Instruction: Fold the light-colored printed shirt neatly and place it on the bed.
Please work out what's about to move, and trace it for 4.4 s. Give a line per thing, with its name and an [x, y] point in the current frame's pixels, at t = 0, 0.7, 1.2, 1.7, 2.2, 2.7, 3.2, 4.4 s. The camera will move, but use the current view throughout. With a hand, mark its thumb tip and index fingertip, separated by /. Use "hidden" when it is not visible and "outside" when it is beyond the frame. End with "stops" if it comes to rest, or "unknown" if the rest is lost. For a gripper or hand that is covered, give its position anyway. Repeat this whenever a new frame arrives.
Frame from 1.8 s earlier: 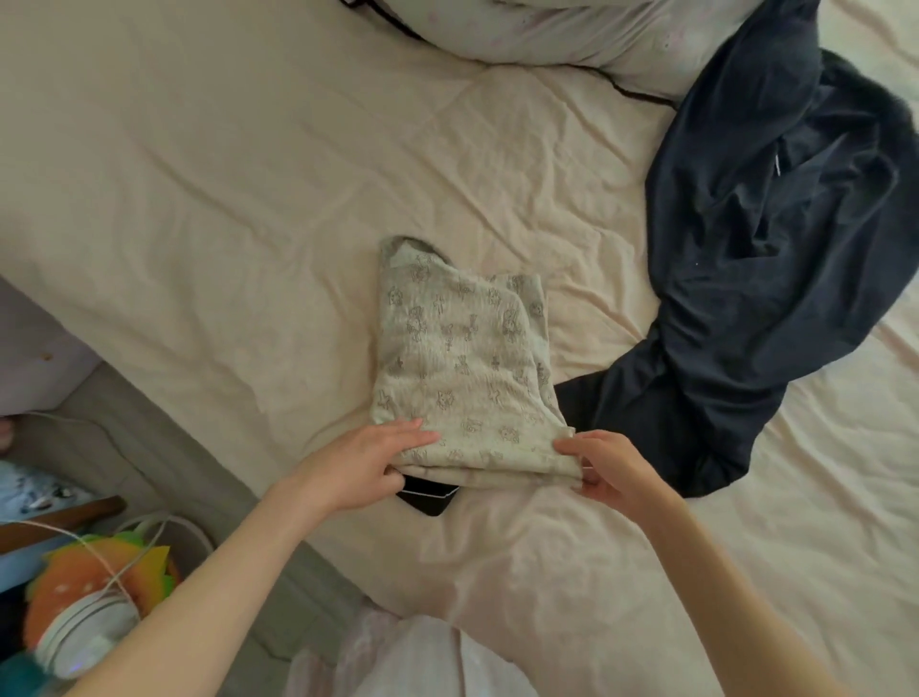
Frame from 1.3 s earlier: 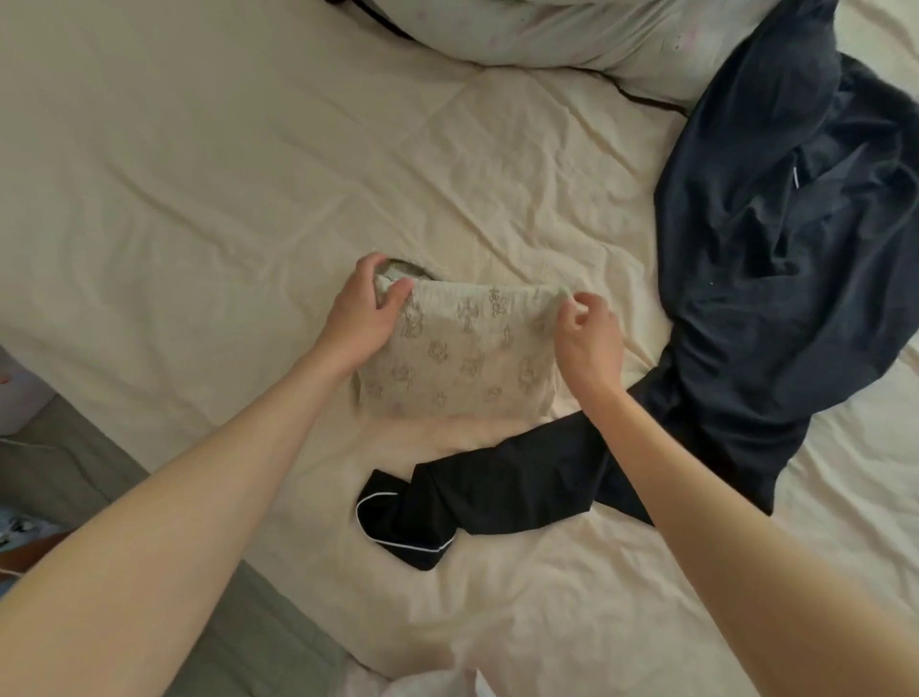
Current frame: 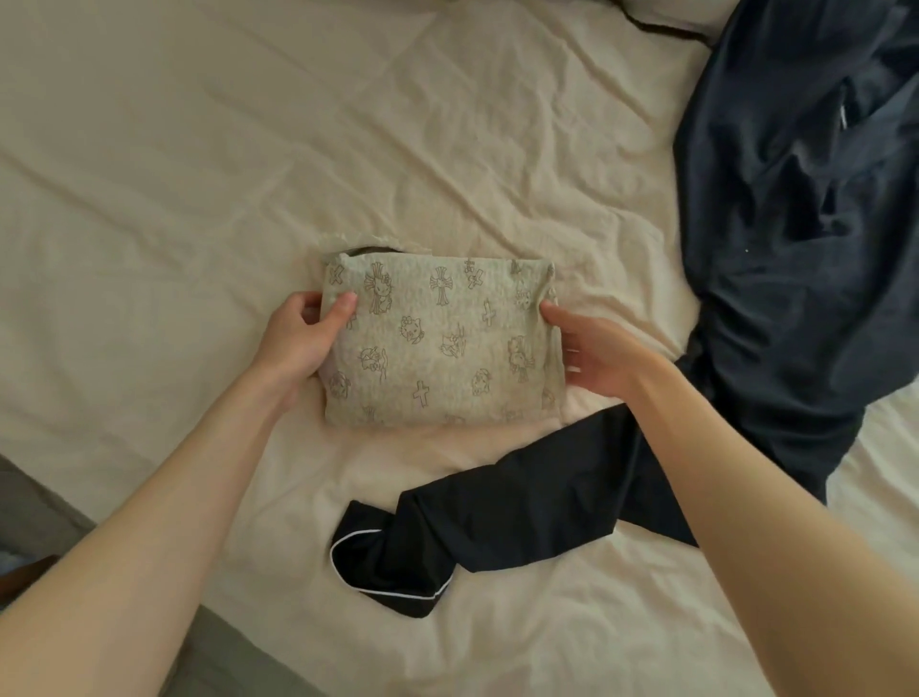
light-colored printed shirt: [442, 339] [478, 467] outside outside outside outside outside outside
left hand: [350, 286]/[334, 290] [343, 445]/[319, 427] unknown
right hand: [535, 308]/[529, 329] [675, 497]/[644, 482] unknown

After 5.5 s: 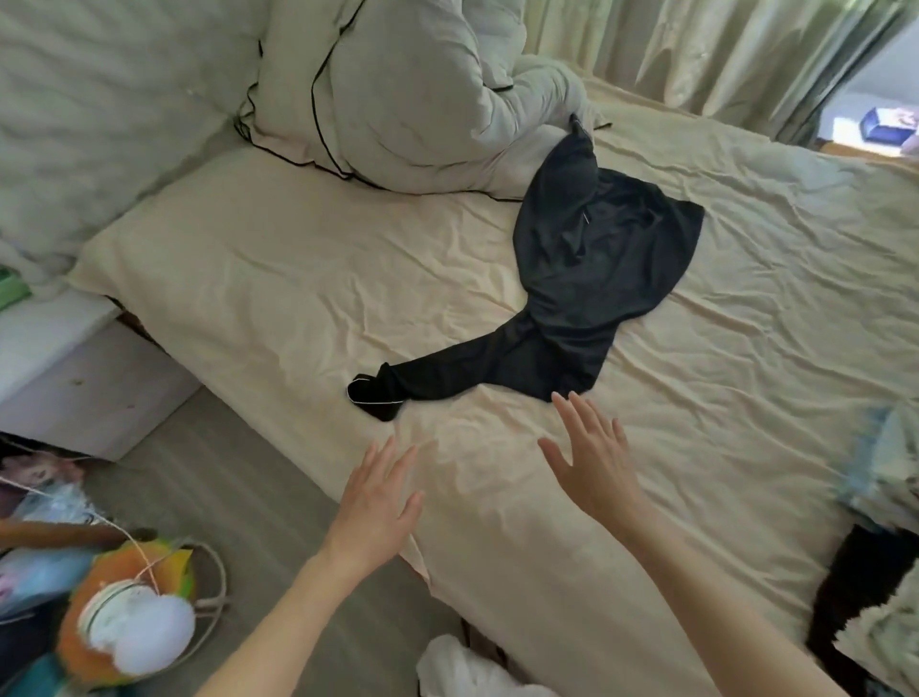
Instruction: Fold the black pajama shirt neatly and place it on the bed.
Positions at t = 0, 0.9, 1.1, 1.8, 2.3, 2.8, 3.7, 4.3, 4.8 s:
black pajama shirt with white piping: [589, 273] [579, 292] [554, 300] [509, 333] [492, 293] [450, 204] [404, 209] [354, 164] [339, 142]
left hand: [421, 481]/[413, 430] [445, 415]/[452, 398] [463, 391]/[464, 387] [449, 455]/[444, 462] [412, 258]/[413, 267] outside outside outside outside
right hand: [542, 434]/[557, 387] [549, 331]/[546, 329] [518, 373]/[514, 367] [469, 379]/[496, 381] [455, 316]/[445, 310] outside [382, 37]/[386, 55] outside outside

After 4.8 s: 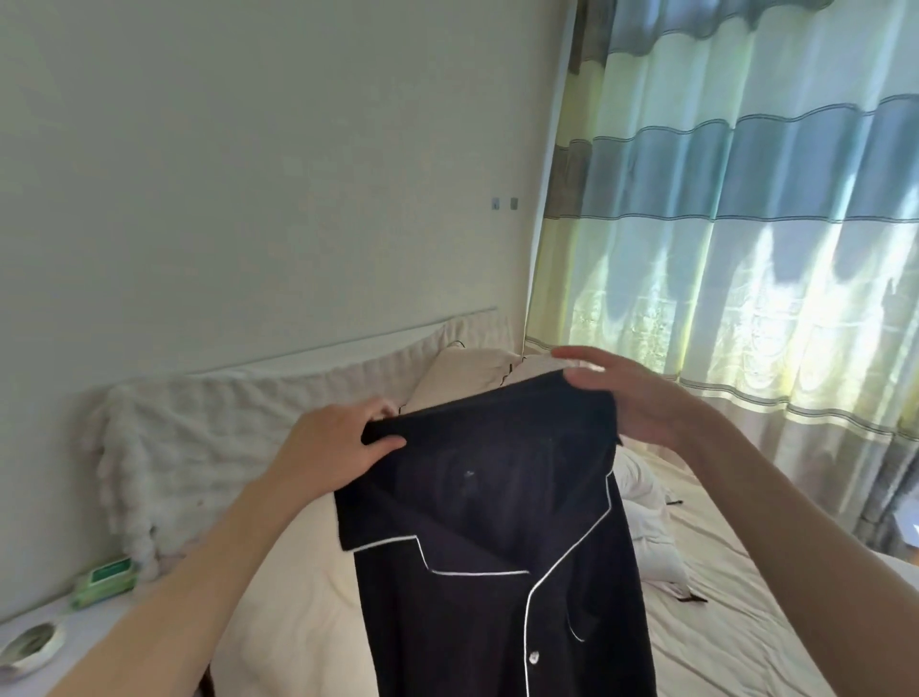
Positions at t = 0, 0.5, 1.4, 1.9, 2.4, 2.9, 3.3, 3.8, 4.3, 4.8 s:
black pajama shirt with white piping: [495, 553] [512, 616] [495, 573] [502, 557] [525, 617] outside outside outside outside outside
left hand: [403, 429]/[394, 416] [388, 484]/[403, 471] [348, 430]/[368, 408] [358, 421]/[372, 427] [393, 458]/[398, 477] [377, 538]/[406, 543] [317, 670]/outside [397, 677]/outside [462, 572]/[451, 589] [464, 601]/[458, 607]
right hand: [562, 372]/[542, 358] [552, 490]/[555, 441] [609, 418]/[590, 380] [627, 408]/[611, 409] [636, 447]/[627, 457] [707, 520]/[696, 543] outside [841, 673]/outside [622, 579]/[634, 610] [591, 616]/[600, 635]

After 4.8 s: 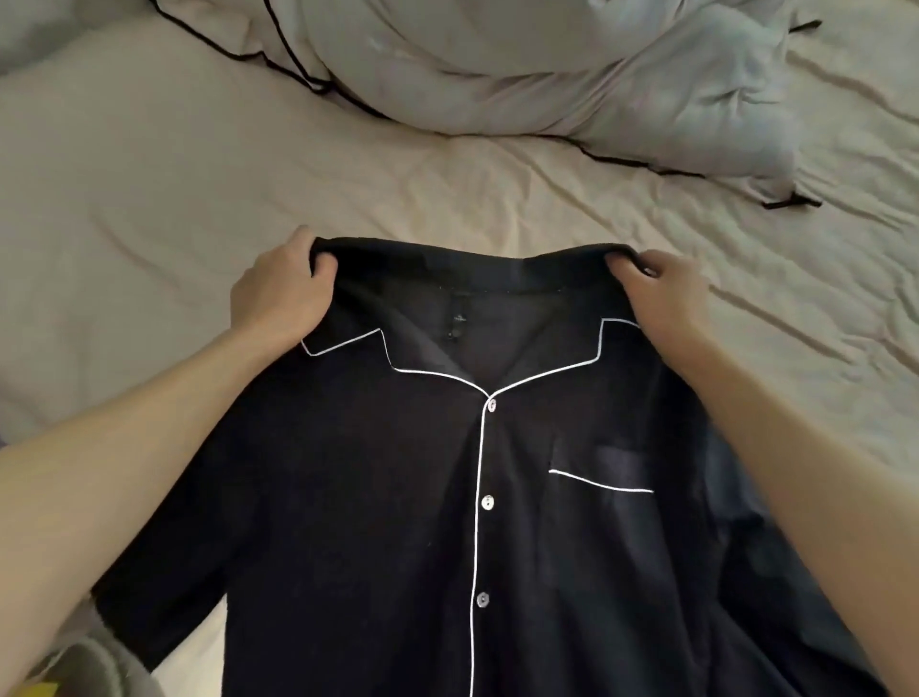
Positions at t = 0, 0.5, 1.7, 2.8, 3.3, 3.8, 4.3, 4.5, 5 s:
black pajama shirt with white piping: [474, 517] [478, 477] [464, 572] [425, 633] [429, 637] [456, 657] [464, 688] [463, 674] [455, 674]
left hand: [316, 245]/[312, 257] [358, 268]/[366, 277] [224, 400]/[219, 389] outside outside outside outside outside outside
right hand: [613, 252]/[630, 289] [590, 281]/[581, 290] [474, 566]/[499, 518] outside outside outside outside outside outside

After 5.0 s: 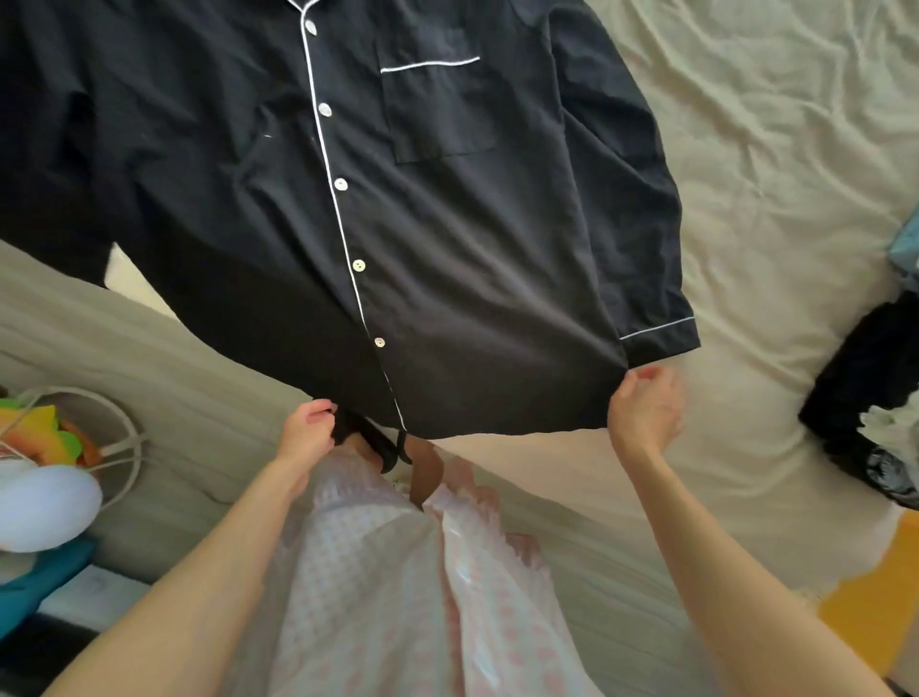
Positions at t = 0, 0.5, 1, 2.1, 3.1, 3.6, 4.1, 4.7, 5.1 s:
black pajama shirt with white piping: [352, 194] [392, 201] [403, 205] [406, 216] [400, 218] [415, 232] [402, 227] [398, 208] [398, 208]
left hand: [323, 420]/[326, 400] [233, 338]/[201, 330] [153, 370]/[153, 379] [170, 435]/[173, 429] [187, 485]/[179, 470] [373, 412]/[384, 408] [367, 440]/[376, 440] [348, 438]/[345, 430] [254, 293]/[233, 231]
right hand: [636, 374]/[641, 376] [381, 400]/[381, 391] [387, 414]/[402, 400] [446, 392]/[453, 413] [516, 424]/[528, 433] [404, 430]/[411, 431] [411, 445]/[415, 450] [430, 440]/[433, 443] [320, 280]/[335, 233]

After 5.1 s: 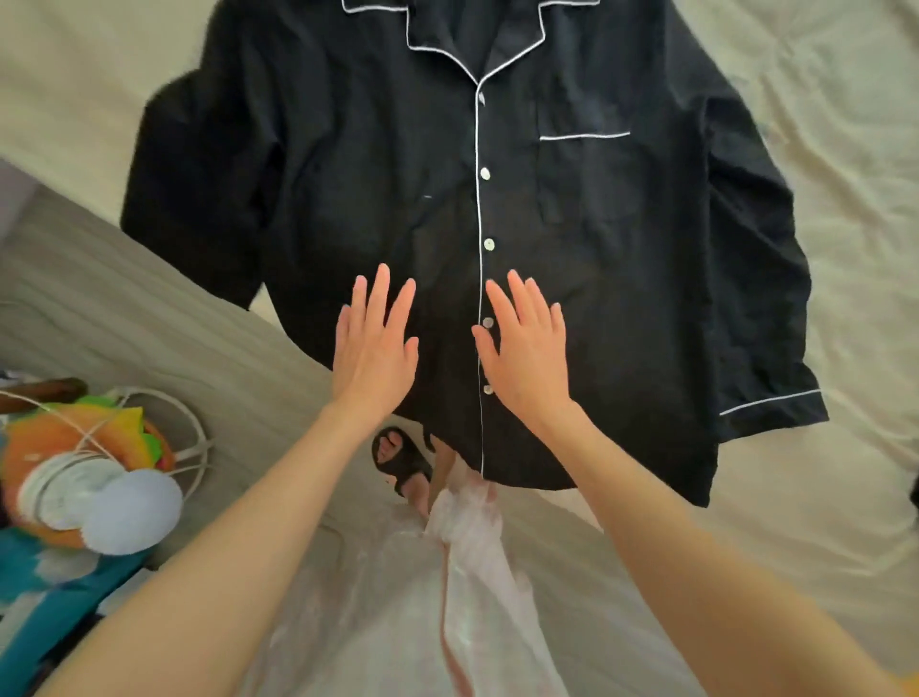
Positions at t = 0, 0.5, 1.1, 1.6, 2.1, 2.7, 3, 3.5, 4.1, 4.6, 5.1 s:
black pajama shirt with white piping: [481, 230] [481, 230] [516, 231] [523, 232] [486, 196] [496, 214] [493, 216] [496, 211] [499, 208] [475, 174] [449, 173]
left hand: [409, 330]/[401, 271] [222, 154]/[219, 140] [48, 17]/[57, 31] [111, 168]/[119, 157] [113, 35]/[135, 65] [367, 280]/[372, 188] [387, 253]/[394, 240] [527, 316]/[532, 303] [332, 256]/[330, 248] [272, 181]/[290, 197] [240, 183]/[270, 205]
right hand: [479, 324]/[493, 280] [431, 249]/[441, 195] [320, 183]/[329, 125] [253, 193]/[261, 135] [321, 144]/[311, 153] [449, 242]/[449, 263] [457, 245]/[449, 293] [654, 297]/[662, 275] [606, 182]/[620, 166] outside outside

